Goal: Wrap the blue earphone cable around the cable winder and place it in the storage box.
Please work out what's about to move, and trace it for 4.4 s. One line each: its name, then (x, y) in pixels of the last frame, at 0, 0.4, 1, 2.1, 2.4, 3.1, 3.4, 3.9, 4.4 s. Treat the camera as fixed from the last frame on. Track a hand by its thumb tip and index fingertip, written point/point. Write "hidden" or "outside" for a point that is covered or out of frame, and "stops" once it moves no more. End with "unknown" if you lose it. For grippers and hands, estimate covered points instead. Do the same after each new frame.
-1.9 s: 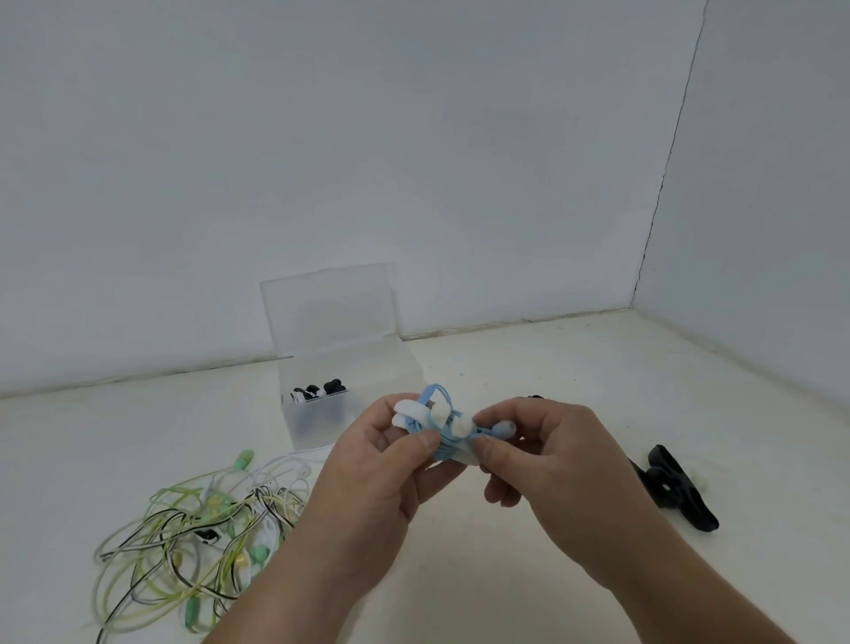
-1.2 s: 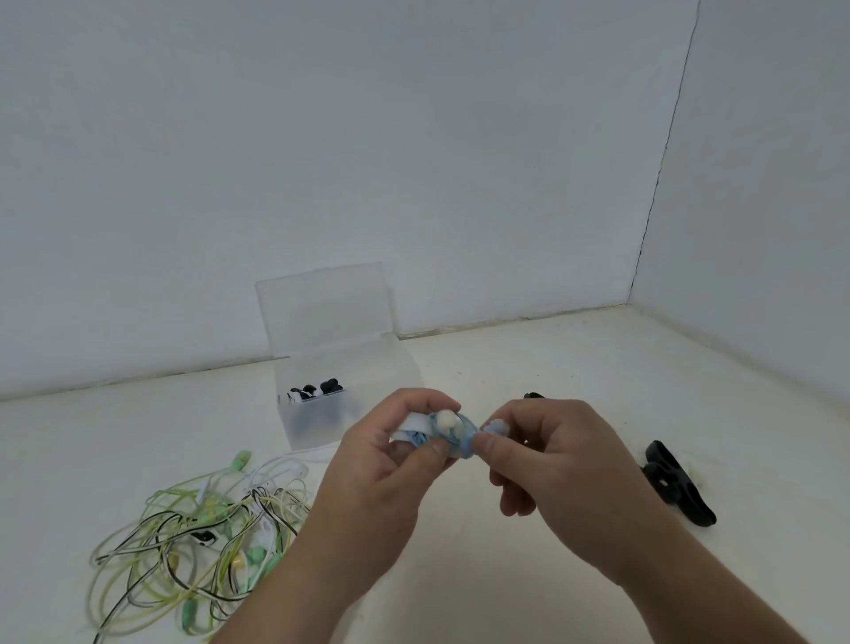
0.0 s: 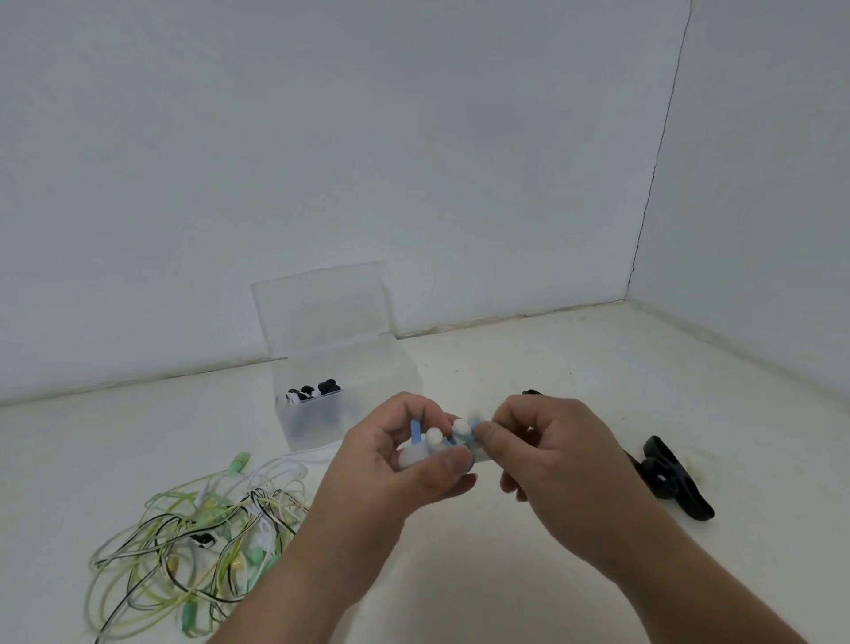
blue earphones wrapped on white cable winder: (448, 442) (447, 451) (459, 431) (460, 421) (460, 429) (436, 430) (436, 426) (390, 380) (346, 346)
left hand: (471, 467)/(455, 442) (442, 464)/(452, 438) (430, 427)/(427, 406) (434, 424)/(433, 403) (441, 441)/(441, 420) (419, 432)/(424, 422) (429, 451)/(428, 439) (396, 431)/(381, 405) (311, 401)/(294, 360)
right hand: (474, 414)/(499, 458) (472, 431)/(483, 444) (485, 412)/(478, 407) (491, 418)/(469, 409) (487, 420)/(478, 404) (465, 433)/(471, 385) (433, 448)/(451, 398) (379, 404)/(389, 361) (343, 338)/(350, 347)

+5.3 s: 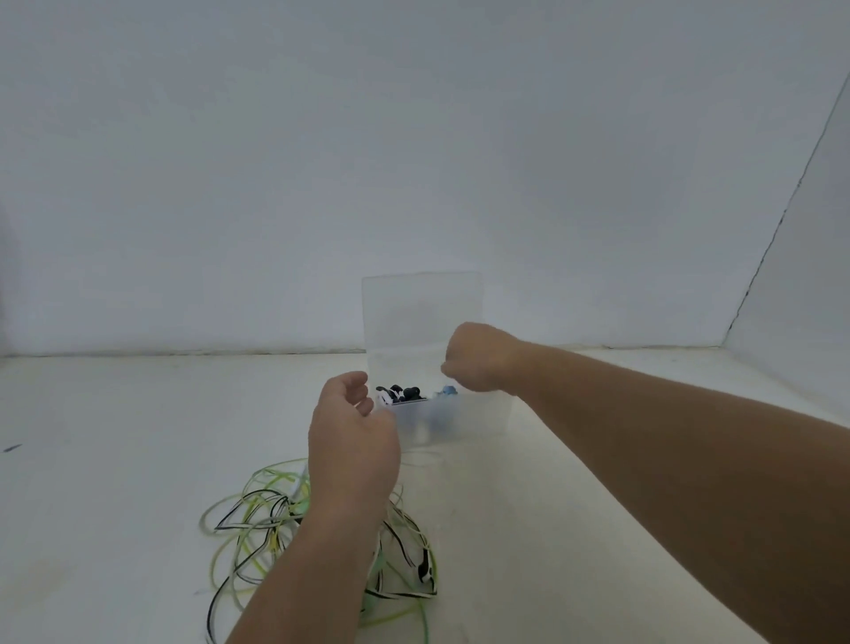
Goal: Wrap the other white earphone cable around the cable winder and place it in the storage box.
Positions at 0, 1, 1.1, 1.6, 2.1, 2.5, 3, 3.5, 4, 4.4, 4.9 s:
white earphone cable: hidden (583, 437) (587, 433) (539, 453) (564, 423) (496, 504) (489, 465) (470, 491) (555, 422) (678, 501) (578, 518)
tangled bunch of green, yellow and black-white earphones: (299, 542) (398, 539) (404, 538) (455, 569) (426, 561) (413, 541) (401, 577) (385, 574) (408, 570) (407, 563) (397, 557)
left hand: (373, 409)/(364, 369) (444, 449)/(438, 466) (445, 436)/(434, 462) (521, 480)/(518, 495) (437, 461)/(446, 473) (399, 426)/(431, 441) (454, 458)/(403, 508) (416, 493)/(426, 497) (473, 449)/(466, 466) (429, 434)/(407, 471) (424, 399)/(406, 434)
right hand: (459, 364)/(463, 372) (724, 427)/(700, 430) (723, 428)/(704, 426) (589, 428)/(583, 475) (694, 387)/(677, 424) (583, 452)/(588, 525) (502, 511)/(487, 481) (503, 508)/(486, 447) (651, 408)/(626, 424) (686, 435)/(675, 446) outside

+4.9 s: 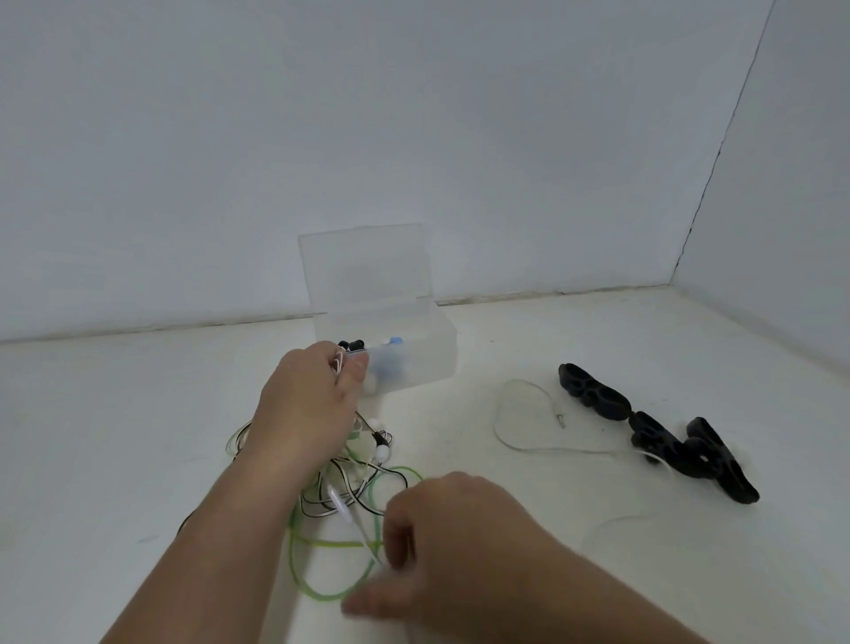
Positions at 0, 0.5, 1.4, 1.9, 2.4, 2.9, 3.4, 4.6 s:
white earphone cable: (518, 447) (500, 421) (459, 426) (518, 439) (522, 440) (517, 431) (514, 412) (507, 418)
tangled bunch of green, yellow and black-white earphones: (340, 494) (351, 503) (379, 496) (385, 478) (391, 480) (390, 470) (397, 477) (400, 491)
left hand: (357, 346)/(344, 381) (451, 388)/(450, 400) (451, 412)/(453, 423) (420, 361)/(391, 402) (426, 426)/(420, 365) (377, 385)/(410, 351) (425, 389)/(414, 390) (448, 409)/(443, 411)
right hand: (343, 585)/(394, 562) (511, 355)/(497, 371) (453, 428)/(447, 410) (498, 376)/(504, 399) (500, 374)/(497, 395) (513, 367)/(509, 384) (517, 365)/(516, 375) (511, 360)/(510, 368)

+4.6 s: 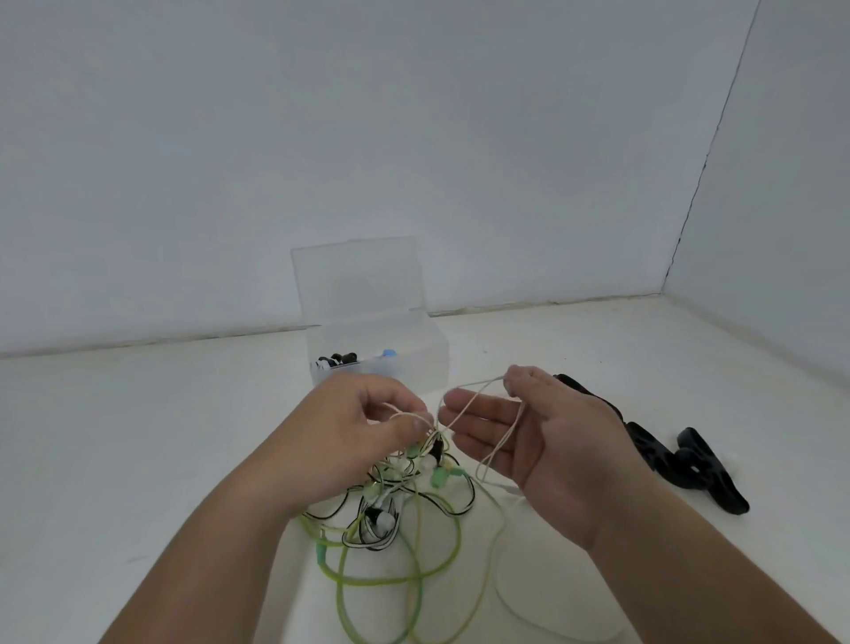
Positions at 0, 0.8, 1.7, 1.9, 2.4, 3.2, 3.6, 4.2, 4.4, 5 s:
white earphone cable: (498, 432) (494, 422) (516, 419) (511, 426) (512, 425) (523, 434) (511, 490) (492, 416) (474, 399) (493, 446)
tangled bunch of green, yellow and black-white earphones: (392, 507) (391, 491) (387, 486) (383, 491) (380, 481) (381, 497) (396, 493) (392, 489) (399, 495) (401, 497)
left hand: (439, 423)/(434, 426) (401, 407)/(399, 396) (419, 402)/(392, 410) (413, 406)/(390, 400) (350, 366)/(352, 368) (432, 405)/(418, 418) (420, 396)/(417, 395) (385, 376)/(394, 361) (411, 370)/(421, 389) (421, 410)/(441, 396)
right hand: (501, 373)/(501, 382) (490, 371)/(493, 394) (513, 391)/(528, 399) (494, 420)/(521, 420) (496, 411)/(527, 392) (543, 353)/(528, 325) (447, 448)/(465, 456) (456, 441)/(472, 438) (460, 424)/(470, 445) (465, 399)/(474, 419)

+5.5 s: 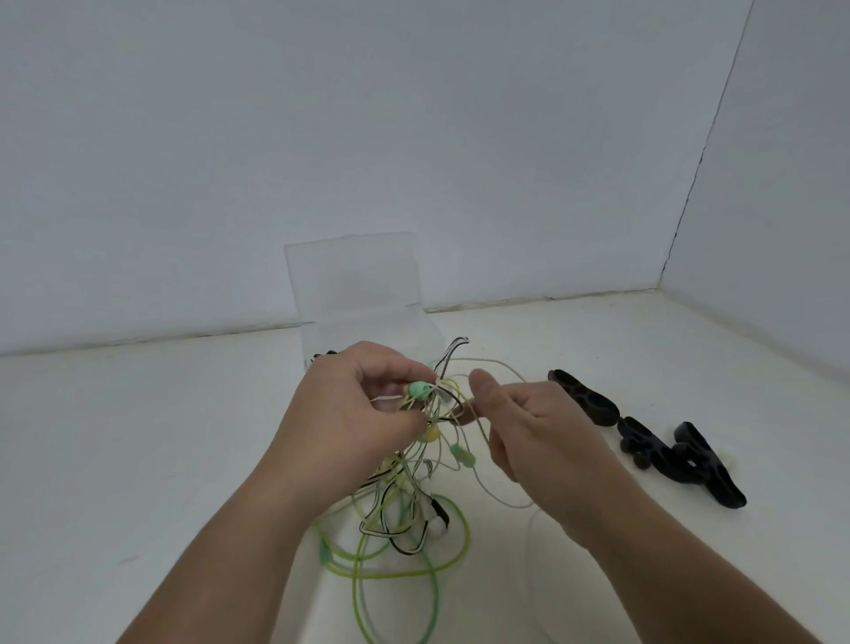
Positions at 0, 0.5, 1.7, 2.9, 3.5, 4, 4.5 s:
white earphone cable: (491, 425) (497, 466) (542, 432) (495, 422) (494, 410) (487, 404) (493, 375)
tangled bunch of green, yellow and black-white earphones: (405, 489) (408, 490) (401, 486) (413, 499) (418, 501) (421, 498) (423, 505)
left hand: (430, 416)/(442, 387) (446, 411)/(443, 382) (401, 392)/(414, 404) (420, 409)/(448, 402) (472, 424)/(455, 408) (446, 403)/(441, 397) (432, 392)/(430, 396)
right hand: (473, 363)/(454, 427) (446, 409)/(458, 444) (534, 345)/(521, 337) (496, 360)/(468, 391) (501, 357)/(471, 390) (487, 373)/(473, 414) (531, 343)/(498, 364)

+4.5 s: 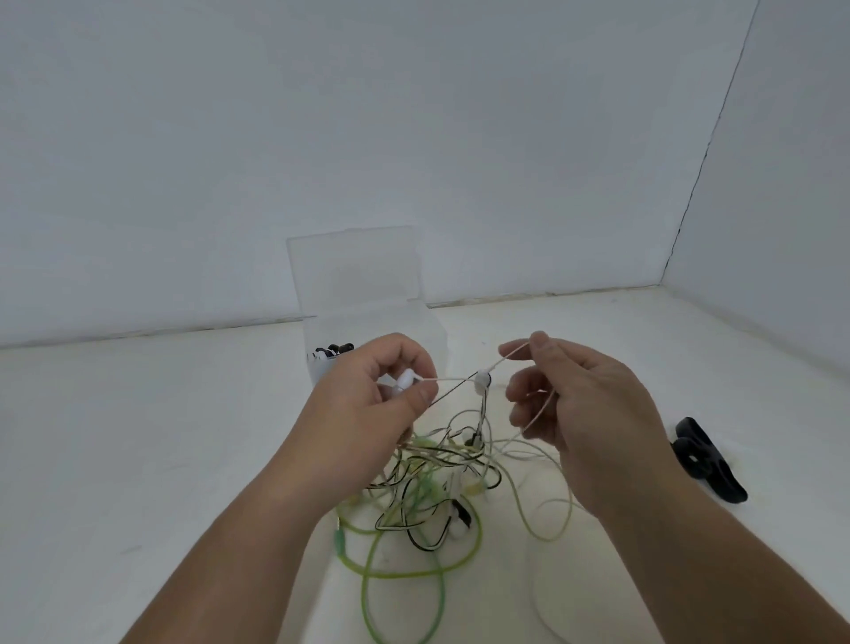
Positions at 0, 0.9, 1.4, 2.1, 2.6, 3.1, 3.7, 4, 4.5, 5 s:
white earphone cable: (495, 369) (482, 364) (474, 384) (455, 381) (424, 347) (442, 381) (488, 415) (620, 373) (566, 447) (625, 375)
tangled bunch of green, yellow and black-white earphones: (425, 498) (419, 488) (424, 493) (422, 494) (411, 488) (410, 488) (407, 489) (428, 503) stops
left hand: (434, 386)/(433, 390) (401, 375)/(408, 396) (465, 392)/(451, 410) (442, 393)/(391, 400) (366, 330)/(317, 345) (336, 329)/(317, 337) (334, 333)/(322, 340) (331, 340)/(329, 379) (502, 454)/(495, 358) (410, 336)/(397, 382)
right hand: (533, 337)/(500, 358) (537, 330)/(510, 367) (515, 336)/(508, 406) (494, 356)/(460, 376) (480, 466)/(456, 419) (538, 468)/(506, 458) (525, 412)/(529, 428) (639, 298)/(641, 303) (508, 353)/(518, 371) (662, 279)/(666, 284)

